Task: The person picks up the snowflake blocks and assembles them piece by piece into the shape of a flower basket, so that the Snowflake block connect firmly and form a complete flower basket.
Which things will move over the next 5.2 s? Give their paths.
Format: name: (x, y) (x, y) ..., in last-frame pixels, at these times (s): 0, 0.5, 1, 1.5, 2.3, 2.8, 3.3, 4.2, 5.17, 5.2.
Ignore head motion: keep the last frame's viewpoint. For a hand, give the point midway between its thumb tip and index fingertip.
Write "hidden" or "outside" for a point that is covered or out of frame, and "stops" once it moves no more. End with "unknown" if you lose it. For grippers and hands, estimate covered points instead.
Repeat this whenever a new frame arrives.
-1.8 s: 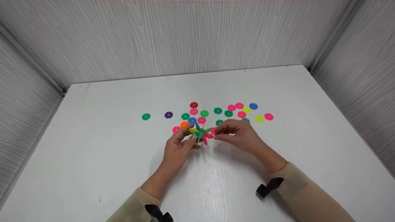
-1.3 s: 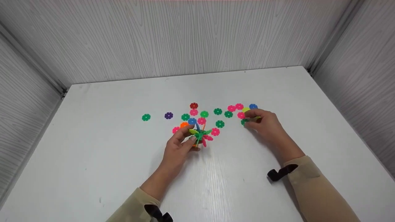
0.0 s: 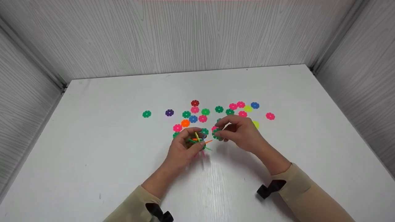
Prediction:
green snowflake block: (217, 133) (210, 134) (207, 136) (207, 137) (198, 131) (197, 130) (197, 132) (198, 135) stops
yellow snowflake block: (257, 124) (257, 124) (257, 124) (257, 124) (257, 124) (254, 125) (236, 131) (211, 133) stops
right hand: (213, 128) (209, 131) (209, 133) (208, 134) (244, 112) (249, 120) (229, 123) (209, 129) stops

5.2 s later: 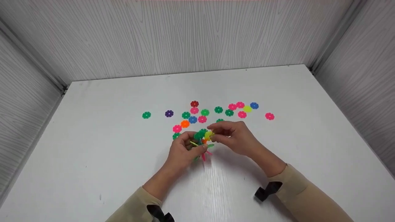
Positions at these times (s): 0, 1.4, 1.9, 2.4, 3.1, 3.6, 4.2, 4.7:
green snowflake block: (198, 136) (192, 139) (188, 142) (189, 143) (189, 142) (186, 144) stops
yellow snowflake block: (209, 135) (198, 133) (196, 134) (197, 135) (196, 135) (191, 135) (189, 136) (188, 138)
pink snowflake block: hidden (221, 130) (212, 132) (208, 135) (206, 136) (201, 132) (199, 132) (197, 132)
green snowflake block: (220, 121) (220, 121) (220, 121) (220, 121) (220, 121) (220, 121) (222, 125) (219, 129)
right hand: (207, 131) (214, 130) (206, 130) (205, 131) (205, 130) (221, 118) (217, 121) (214, 126)

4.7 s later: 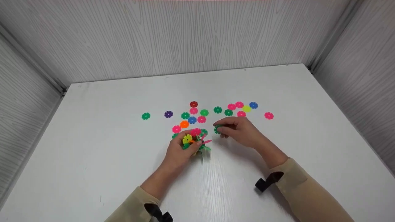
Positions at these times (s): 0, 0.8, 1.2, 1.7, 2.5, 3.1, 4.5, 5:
multicolored snowflake block assembly: (196, 142) (196, 143) (196, 143) (197, 144) (202, 152) (200, 149) stops
green snowflake block: (186, 146) (186, 147) (186, 146) (186, 147) (196, 163) stops
yellow snowflake block: (188, 139) (188, 140) (187, 140) (188, 140) (191, 149) (188, 147) hidden hidden
pink snowflake block: (196, 132) (196, 134) (196, 133) (197, 134) (197, 142) (193, 139) (188, 143) (187, 143)
green snowflake block: (218, 129) (208, 134) (206, 133) (206, 135) (207, 139) (203, 135) (197, 135) (195, 136)
pink snowflake block: (241, 114) (241, 114) (241, 114) (241, 114) (241, 114) (241, 114) (208, 132) (205, 134)
left hand: (196, 135) (198, 136) (197, 135) (198, 136) (203, 140) (200, 138) (198, 136) (197, 136)
right hand: (213, 126) (204, 130) (204, 130) (203, 132) (206, 130) (240, 108) (205, 130) (203, 133)

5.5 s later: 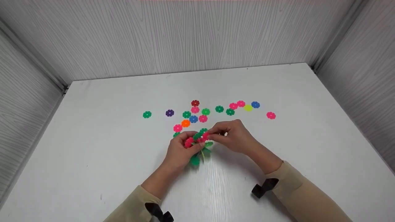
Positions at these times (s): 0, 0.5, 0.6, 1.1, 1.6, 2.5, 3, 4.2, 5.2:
green snowflake block: (195, 161) (208, 165) (207, 164) (206, 161) (206, 161) (202, 162) (203, 161) (212, 162) (213, 158)
pink snowflake block: (189, 142) (192, 148) (192, 147) (190, 145) (190, 145) hidden hidden (195, 160) (195, 162)
green snowflake block: (197, 136) (199, 142) (198, 141) (195, 138) (195, 138) (187, 141) (187, 142) (191, 146) hidden
pink snowflake block: (206, 136) (208, 137) (208, 137) (206, 134) (205, 133) (196, 134) (195, 135) (198, 139) (193, 140)
pink snowflake block: (271, 115) (271, 115) (271, 115) (271, 115) (271, 115) (212, 132) (208, 134) (207, 136) (203, 136)
right hand: (204, 133) (206, 131) (211, 125) (269, 103) (268, 111) (209, 129) (204, 131) (204, 133) (254, 100)

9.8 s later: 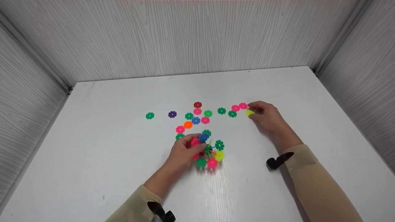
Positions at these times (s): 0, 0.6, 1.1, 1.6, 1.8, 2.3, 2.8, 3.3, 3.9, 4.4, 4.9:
multicolored snowflake block assembly: (207, 150) (206, 148) (205, 146) (205, 148) (206, 149) (206, 150) (206, 151) (207, 150) (207, 128) (207, 128) (211, 133)
yellow snowflake block: (220, 156) (219, 153) (217, 148) (218, 150) (218, 151) (218, 152) (218, 154) (218, 153) (214, 134) hidden hidden
pink snowflake block: (212, 163) (212, 161) (213, 158) (213, 160) (213, 160) (213, 161) (213, 163) (212, 162) (206, 139) hidden hidden
green snowflake block: (201, 163) (201, 161) (202, 159) (202, 162) (203, 162) (202, 163) (202, 165) (202, 163) (199, 139) hidden hidden
blue snowflake block: (204, 138) (201, 136) (198, 134) (198, 137) (199, 138) (199, 139) (199, 140) (200, 140) (209, 120) (217, 128) (221, 138)
yellow snowflake block: (250, 113) (236, 122) (216, 129) (213, 130) (212, 131) (210, 134) (209, 136) (209, 138) (215, 119) (215, 122) (219, 126)
left hand: (201, 137) (201, 136) (199, 135) (203, 140) (204, 140) (204, 141) (204, 141) (203, 139) (194, 124) (195, 125) (199, 129)
right hand: (247, 108) (230, 118) (211, 126) (208, 126) (208, 126) (206, 130) (206, 132) (206, 134) (215, 118) (216, 125) (218, 124)

